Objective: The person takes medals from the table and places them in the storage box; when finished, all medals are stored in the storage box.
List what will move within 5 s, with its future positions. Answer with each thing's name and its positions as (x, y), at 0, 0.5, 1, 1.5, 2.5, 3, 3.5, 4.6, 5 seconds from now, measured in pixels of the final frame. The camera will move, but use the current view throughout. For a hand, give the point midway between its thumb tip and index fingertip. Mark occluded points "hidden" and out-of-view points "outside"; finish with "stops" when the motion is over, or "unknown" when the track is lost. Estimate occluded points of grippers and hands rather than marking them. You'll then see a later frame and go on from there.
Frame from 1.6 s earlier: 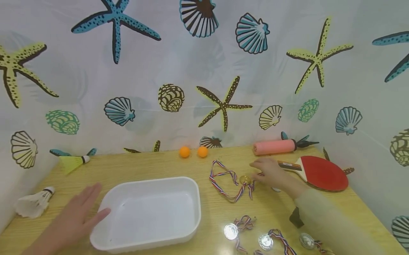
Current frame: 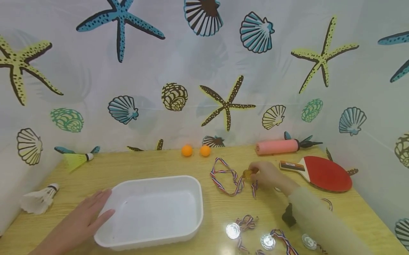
gold medal with striped ribbon: (247, 174) (255, 154) (261, 142) (257, 137) (236, 114) (209, 86) (152, 93) (108, 157) (115, 184)
right hand: (235, 170) (240, 151) (245, 139) (241, 134) (221, 114) (197, 88) (146, 92) (106, 150) (112, 175)

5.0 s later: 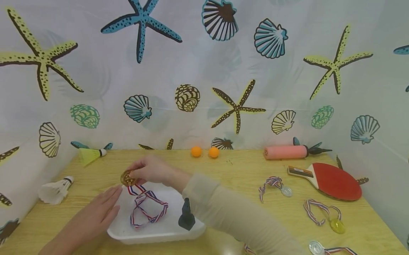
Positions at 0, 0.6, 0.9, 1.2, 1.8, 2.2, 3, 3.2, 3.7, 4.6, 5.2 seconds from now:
gold medal with striped ribbon: (128, 178) (152, 218) (162, 220) (166, 220) (163, 210) (153, 205) (139, 199) stops
right hand: (125, 170) (144, 203) (154, 205) (159, 207) (158, 199) (148, 196) (140, 190) (140, 190) (140, 191) (185, 161) (251, 167)

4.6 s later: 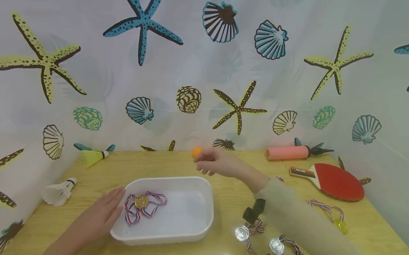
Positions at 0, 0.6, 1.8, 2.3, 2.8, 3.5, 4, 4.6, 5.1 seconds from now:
silver medal with striped ribbon: (288, 192) (288, 192) (289, 191) (290, 187) (287, 174) (290, 158) (284, 155) (276, 154) (261, 152)
right hand: (187, 161) (253, 168) (270, 184) (271, 180) (269, 168) (273, 154) (267, 149) (258, 147) (245, 145)

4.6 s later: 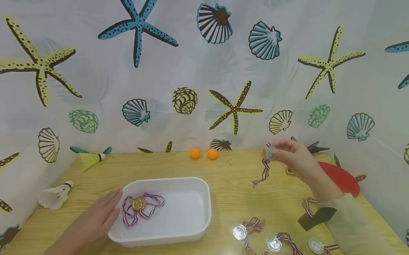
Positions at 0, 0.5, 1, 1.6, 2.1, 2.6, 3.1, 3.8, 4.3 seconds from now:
silver medal with striped ribbon: (271, 153) (256, 151) (237, 151) (201, 150) (169, 161) (157, 170) (148, 179) (162, 193) (162, 197)
right hand: (254, 147) (240, 145) (222, 144) (189, 143) (162, 154) (150, 161) (142, 168) (153, 184) (155, 187)

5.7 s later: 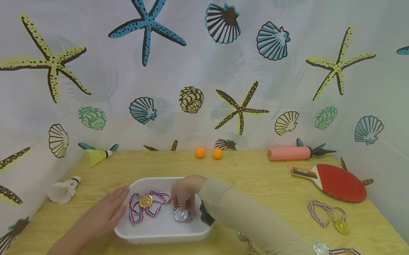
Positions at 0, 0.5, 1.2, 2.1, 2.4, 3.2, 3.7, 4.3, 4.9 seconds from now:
silver medal with striped ribbon: (181, 214) (182, 217) (170, 194) (165, 202) (164, 203) stops
right hand: (173, 201) (173, 202) (164, 184) (160, 187) (161, 185) (163, 196) (173, 169) (223, 187) (230, 221)

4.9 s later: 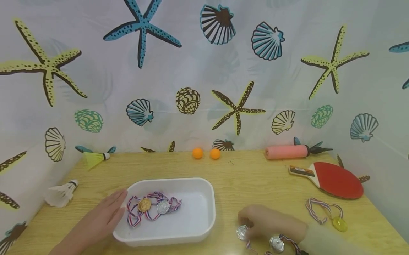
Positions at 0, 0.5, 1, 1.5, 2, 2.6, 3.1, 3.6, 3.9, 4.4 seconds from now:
silver medal with striped ribbon: (243, 232) (245, 231) (248, 214) (251, 180) (251, 170) (249, 169) (248, 167) (242, 161) (238, 157) (222, 153)
right hand: (228, 221) (230, 220) (233, 203) (239, 174) (238, 165) (237, 164) (235, 163) (232, 159) (227, 155) (212, 151)

